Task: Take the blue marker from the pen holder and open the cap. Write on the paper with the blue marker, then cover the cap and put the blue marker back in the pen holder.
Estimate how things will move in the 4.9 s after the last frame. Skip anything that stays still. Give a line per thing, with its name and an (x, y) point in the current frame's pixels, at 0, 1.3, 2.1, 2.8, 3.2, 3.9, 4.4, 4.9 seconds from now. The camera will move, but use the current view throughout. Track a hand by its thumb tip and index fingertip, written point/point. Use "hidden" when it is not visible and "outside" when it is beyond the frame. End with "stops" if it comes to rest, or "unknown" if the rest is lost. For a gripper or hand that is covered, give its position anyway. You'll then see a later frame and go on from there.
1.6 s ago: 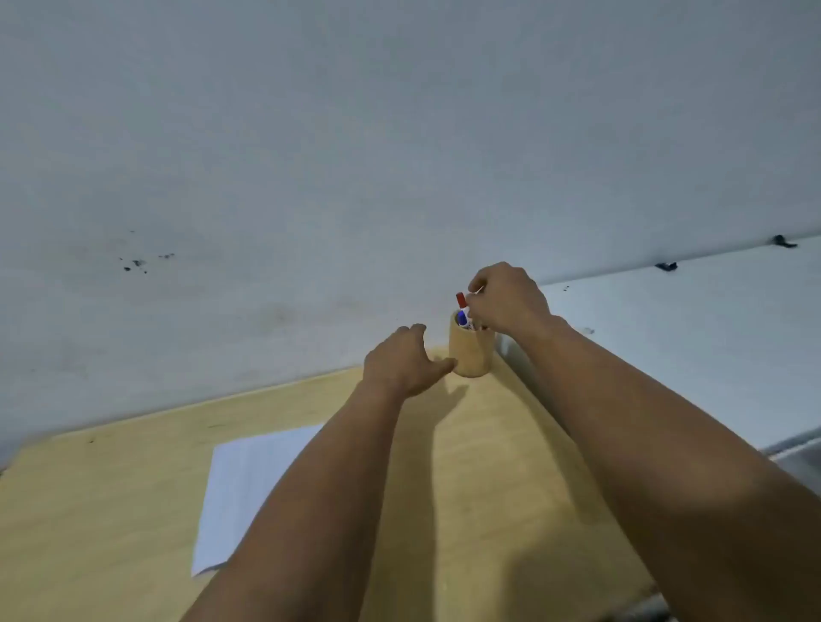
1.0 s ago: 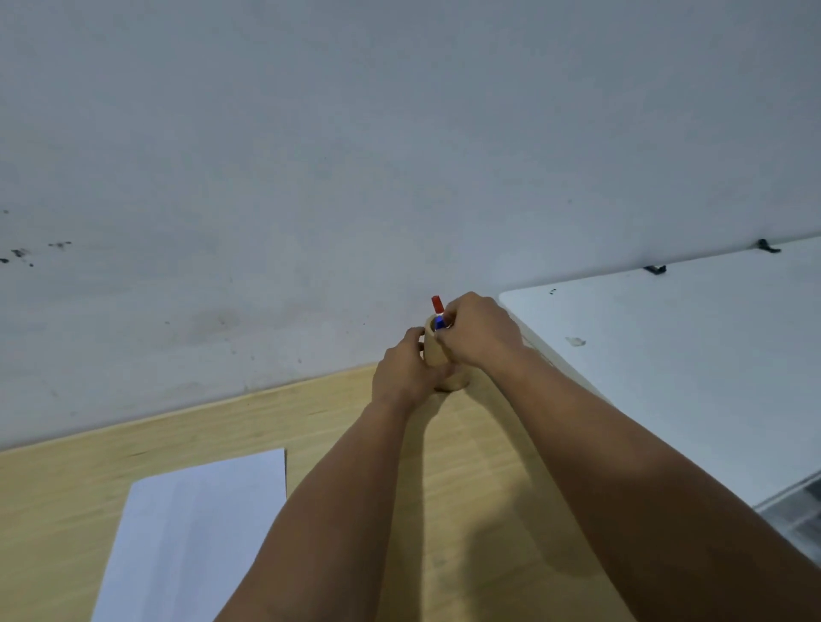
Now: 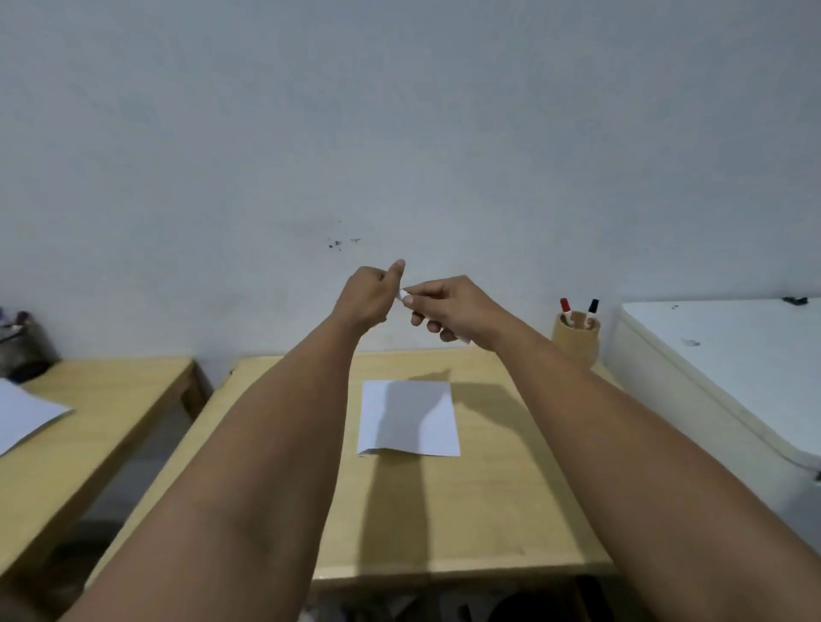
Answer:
blue marker with white barrel: (408, 298) (392, 393) (387, 364) (386, 375) (383, 375) (385, 370) (381, 367) (376, 357)
blue marker cap: hidden (311, 396) (311, 396) (311, 396) (311, 396) (311, 396) (325, 375) (350, 336)
left hand: (401, 259)/(392, 304) (364, 434)/(366, 409) (370, 441)/(366, 408) (371, 442)/(352, 402) (372, 442)/(351, 403) (323, 392)/(316, 372) (326, 370)/(325, 372) (347, 324)/(350, 326)
right hand: (406, 299)/(400, 299) (380, 395)/(383, 378) (377, 356)/(371, 352) (365, 373)/(371, 388) (362, 375)/(368, 389) (358, 363)/(370, 381) (388, 355)/(369, 345) (380, 362)/(377, 350)

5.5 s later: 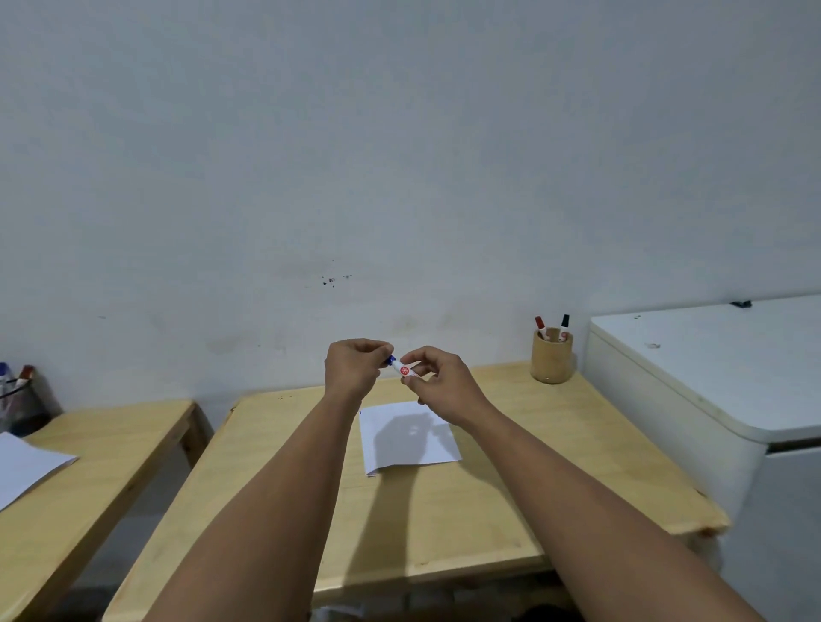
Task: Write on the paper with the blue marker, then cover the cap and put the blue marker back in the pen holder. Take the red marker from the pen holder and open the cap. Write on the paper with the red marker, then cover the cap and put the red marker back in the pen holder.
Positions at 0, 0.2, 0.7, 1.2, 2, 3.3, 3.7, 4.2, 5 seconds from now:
blue marker with white barrel: (405, 371) (430, 374) (550, 314) (545, 316) (562, 339) stops
blue marker cap: (390, 359) (416, 365) (549, 281) (543, 301) (570, 328) stops
red marker with white barrel: (544, 333) (544, 333) hidden hidden (542, 268) (413, 365) (428, 350) (395, 373) (389, 396)
red marker cap: (539, 322) (539, 322) (539, 322) (539, 322) (537, 230) hidden hidden (325, 416) (325, 416)
left hand: (388, 350)/(392, 352) (414, 359)/(418, 363) (518, 332)/(511, 311) (565, 354)/(532, 333) (535, 330)/(514, 315) (334, 396)/(316, 403) (344, 402)/(319, 406) (383, 452)/(373, 429) (381, 457)/(352, 425)
right hand: (407, 376)/(402, 366) (427, 378)/(428, 373) (545, 301)/(548, 296) (542, 317)/(546, 308) (535, 236)/(532, 235) (407, 347)/(397, 341) (408, 337)/(402, 345) (373, 367)/(370, 378) (368, 398)/(372, 412)

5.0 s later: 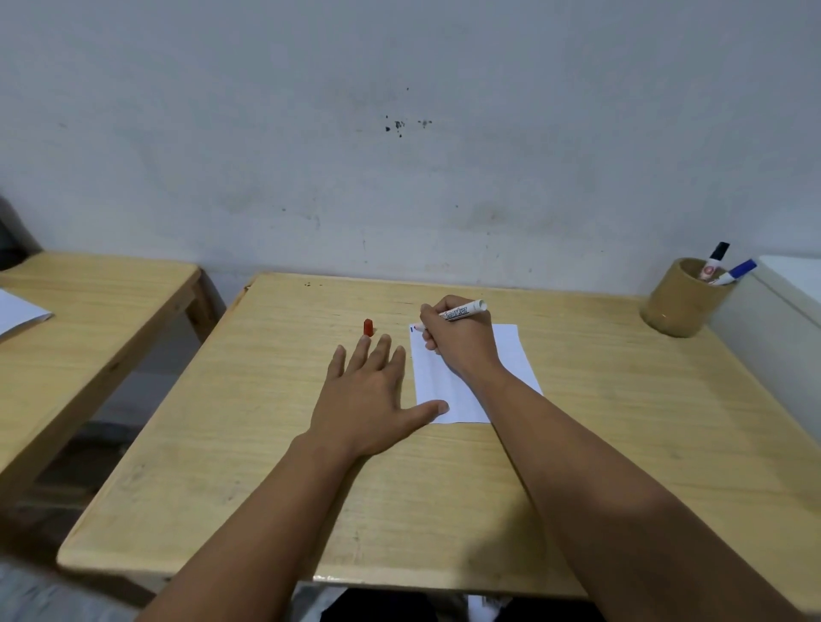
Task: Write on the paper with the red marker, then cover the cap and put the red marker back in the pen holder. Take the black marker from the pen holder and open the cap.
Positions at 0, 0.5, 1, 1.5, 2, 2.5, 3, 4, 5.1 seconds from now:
red marker with white barrel: (454, 313) (462, 308) (500, 271) (520, 290) (573, 294) (742, 250) (734, 250) (696, 274) (696, 274)
red marker cap: (368, 327) (368, 327) (389, 314) (459, 249) (532, 263) (707, 226) (738, 220) (705, 265) (705, 265)
black marker with white barrel: (708, 269) (708, 269) (708, 269) (708, 269) (708, 269) hidden hidden (820, 186) (505, 259)
black marker cap: (720, 250) (720, 250) (720, 250) (720, 250) (720, 250) hidden hidden outside hidden
left hand: (443, 400)/(401, 343) (403, 337)/(376, 316) (387, 307)/(391, 311) (456, 234)/(456, 242) (534, 249)/(528, 259) (696, 222)/(693, 220) (710, 310)/(677, 265) (706, 235)/(677, 218) (340, 227)/(324, 275)
right hand: (427, 312)/(430, 330) (425, 300)/(438, 320) (486, 294)/(463, 263) (504, 299)/(512, 280) (555, 306)/(559, 288) (712, 255)/(706, 238) (718, 235)/(727, 233) (818, 132)/(810, 130) (507, 263)/(504, 254)

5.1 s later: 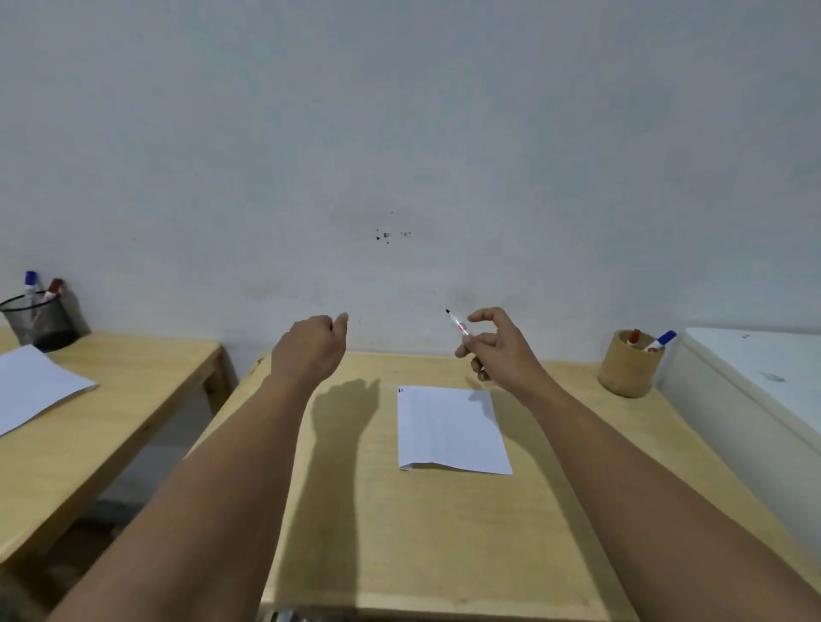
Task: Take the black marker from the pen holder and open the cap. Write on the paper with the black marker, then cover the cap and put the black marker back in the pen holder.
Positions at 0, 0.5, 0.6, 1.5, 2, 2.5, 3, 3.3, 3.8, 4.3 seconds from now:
black marker with white barrel: (466, 333) (496, 343) (497, 342) (436, 376) (431, 378) (437, 376) (431, 355) (455, 354) (442, 352) (440, 356)
black marker cap: hidden (360, 386) (360, 389) (360, 389) (360, 389) (360, 389) (373, 365) (381, 349) (401, 324) (417, 330)
left hand: (339, 312)/(326, 348) (376, 383)/(348, 384) (372, 384)/(351, 384) (410, 452)/(391, 411) (411, 449)/(384, 408) (382, 407)/(364, 375) (371, 388)/(372, 382) (377, 339)/(381, 336) (395, 313)/(401, 313) (409, 321)/(414, 324)
right hand: (468, 337)/(466, 330) (478, 328)/(474, 335) (489, 322)/(475, 333) (416, 371)/(417, 387) (412, 380)/(413, 395) (415, 372)/(419, 390) (425, 359)/(415, 344) (446, 344)/(443, 335) (440, 362)/(438, 346) (438, 368)/(437, 351)

